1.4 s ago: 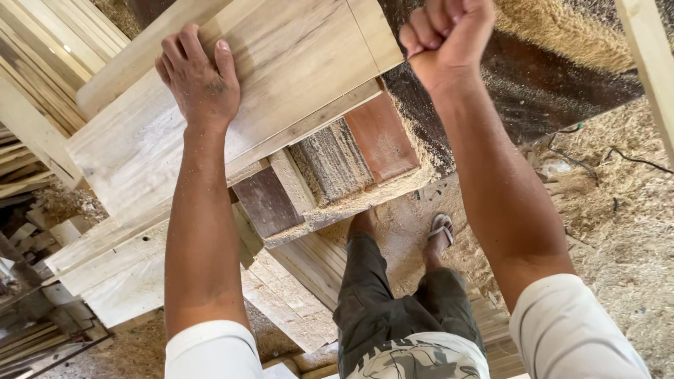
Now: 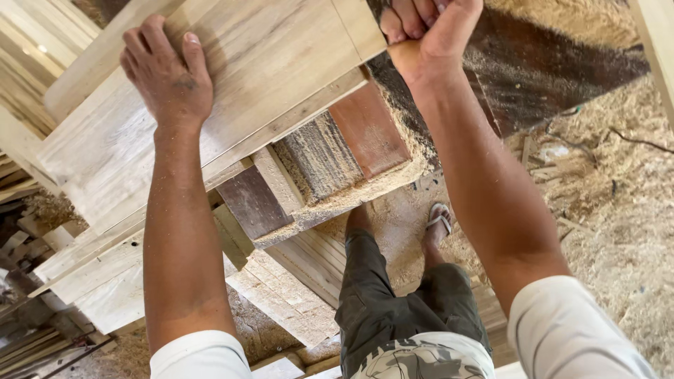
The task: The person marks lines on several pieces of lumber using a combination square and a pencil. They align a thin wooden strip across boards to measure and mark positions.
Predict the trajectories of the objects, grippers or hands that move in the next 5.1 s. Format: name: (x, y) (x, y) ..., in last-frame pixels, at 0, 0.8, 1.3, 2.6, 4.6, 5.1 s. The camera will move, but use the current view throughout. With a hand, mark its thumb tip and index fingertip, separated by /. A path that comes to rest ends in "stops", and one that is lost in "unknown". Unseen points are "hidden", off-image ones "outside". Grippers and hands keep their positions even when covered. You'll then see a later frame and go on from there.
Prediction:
wide pale wooden board with pencil line: (216, 89) (207, 97) (212, 88) (212, 88) (219, 97) (258, 94)
left hand: (185, 39)/(166, 20) (196, 29)/(155, 3) (352, 207)/(317, 176) (258, 252)/(263, 252) unknown
right hand: outside/(452, 9) (390, 256)/(402, 273) (541, 271)/(547, 281) (395, 188)/(409, 190) (257, 146)/(246, 106) (297, 150)/(301, 127)

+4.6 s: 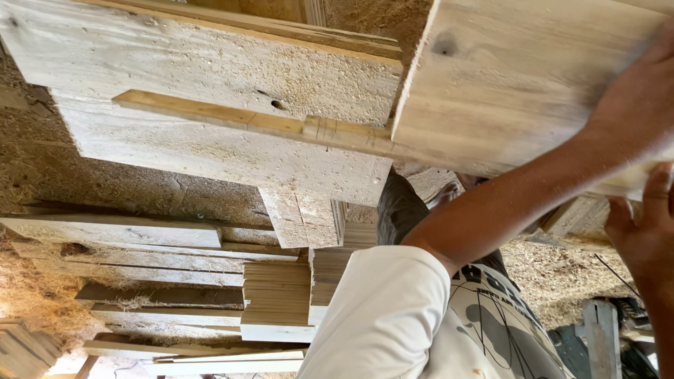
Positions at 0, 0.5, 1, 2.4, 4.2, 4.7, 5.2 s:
wide pale wooden board with pencil line: (590, 89) (576, 93) (577, 97) (630, 89) (609, 86) (612, 84) (616, 85)
right hand: (614, 194)/(655, 167) (606, 205)/(624, 191) (612, 199)/(633, 176) (597, 168)/(655, 140) (590, 170)/(643, 145) stops

